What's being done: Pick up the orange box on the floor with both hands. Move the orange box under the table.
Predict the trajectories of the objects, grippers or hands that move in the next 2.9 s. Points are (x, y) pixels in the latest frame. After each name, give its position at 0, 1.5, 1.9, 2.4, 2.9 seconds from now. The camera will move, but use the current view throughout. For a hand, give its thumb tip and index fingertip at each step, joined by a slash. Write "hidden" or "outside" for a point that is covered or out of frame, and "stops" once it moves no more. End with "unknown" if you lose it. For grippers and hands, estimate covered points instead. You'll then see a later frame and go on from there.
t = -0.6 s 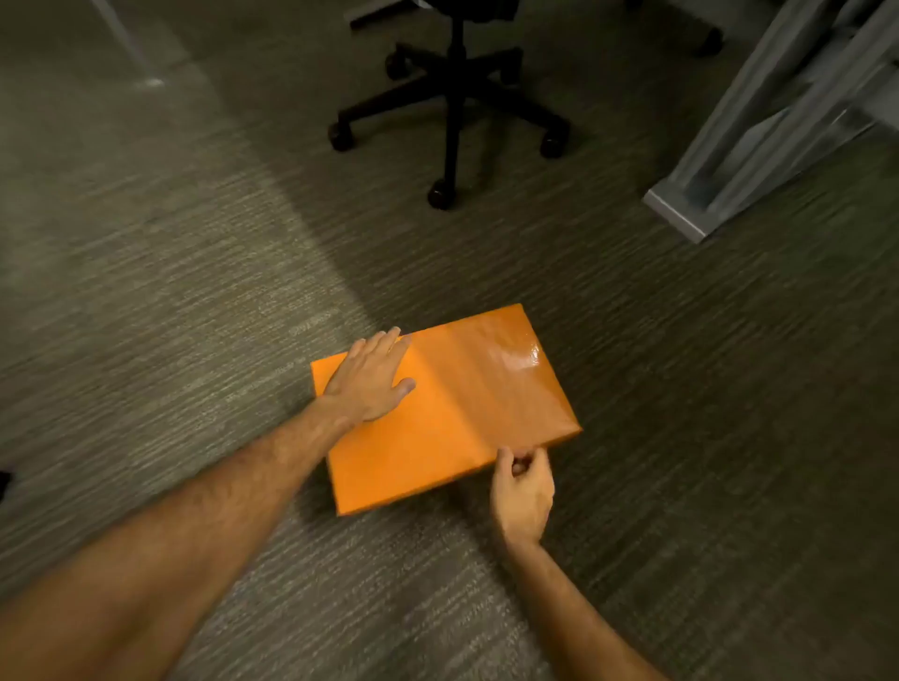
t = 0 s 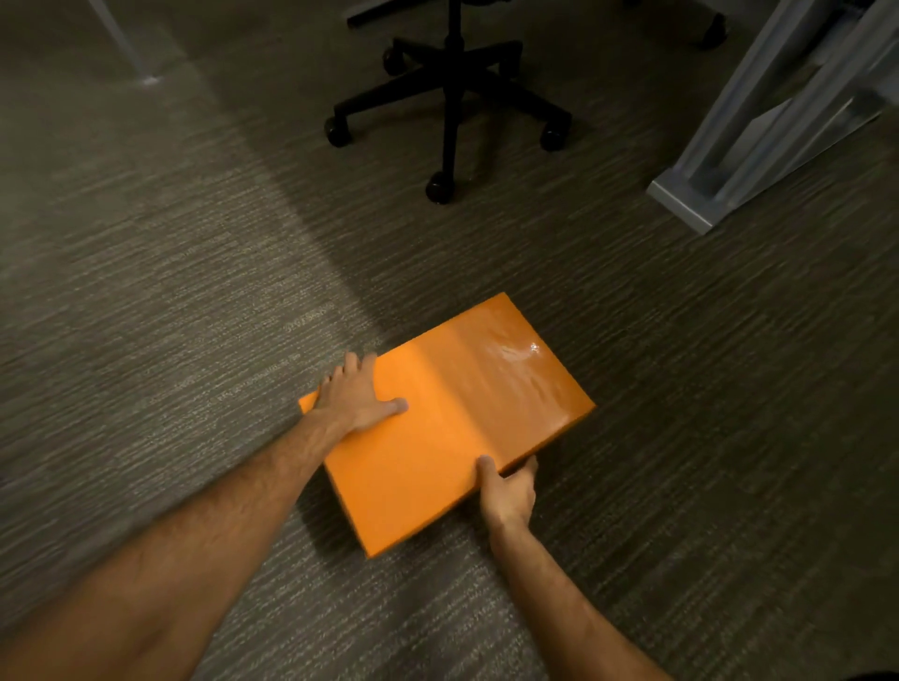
orange box: (447, 418) (608, 401) (614, 396) (721, 313) (821, 260)
left hand: (408, 405)/(371, 358) (558, 406)/(533, 383) (564, 397)/(527, 365) (659, 301)/(641, 261) (755, 240)/(757, 215)
right hand: (482, 457)/(525, 453) (646, 445)/(692, 439) (650, 435)/(691, 428) (758, 376)/(805, 377) (860, 309)/outside

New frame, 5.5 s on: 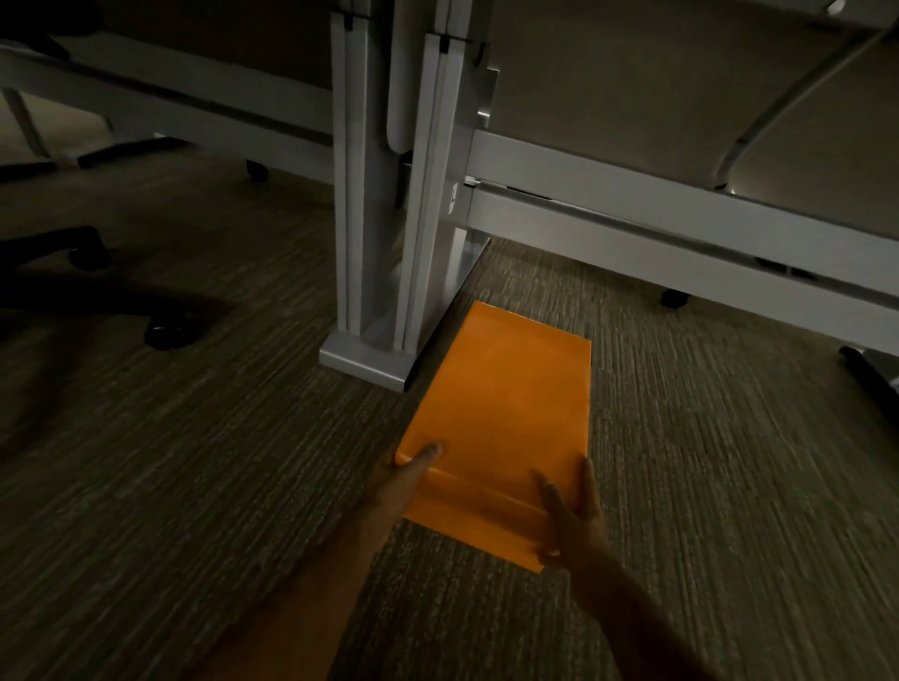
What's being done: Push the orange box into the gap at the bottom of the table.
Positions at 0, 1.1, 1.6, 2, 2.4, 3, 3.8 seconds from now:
orange box: (503, 421) (467, 393) (470, 392) (470, 392) (470, 402) (471, 390) (475, 388)
left hand: (445, 447)/(434, 442) (411, 406)/(360, 373) (421, 423)/(404, 385) (420, 424)/(404, 386) (414, 439)/(401, 398) (422, 417)/(408, 380) (416, 419)/(407, 380)
right hand: (539, 483)/(579, 454) (493, 440)/(529, 408) (473, 495)/(498, 413) (484, 499)/(501, 416) (490, 512)/(503, 426) (488, 490)/(502, 408) (464, 466)/(499, 406)

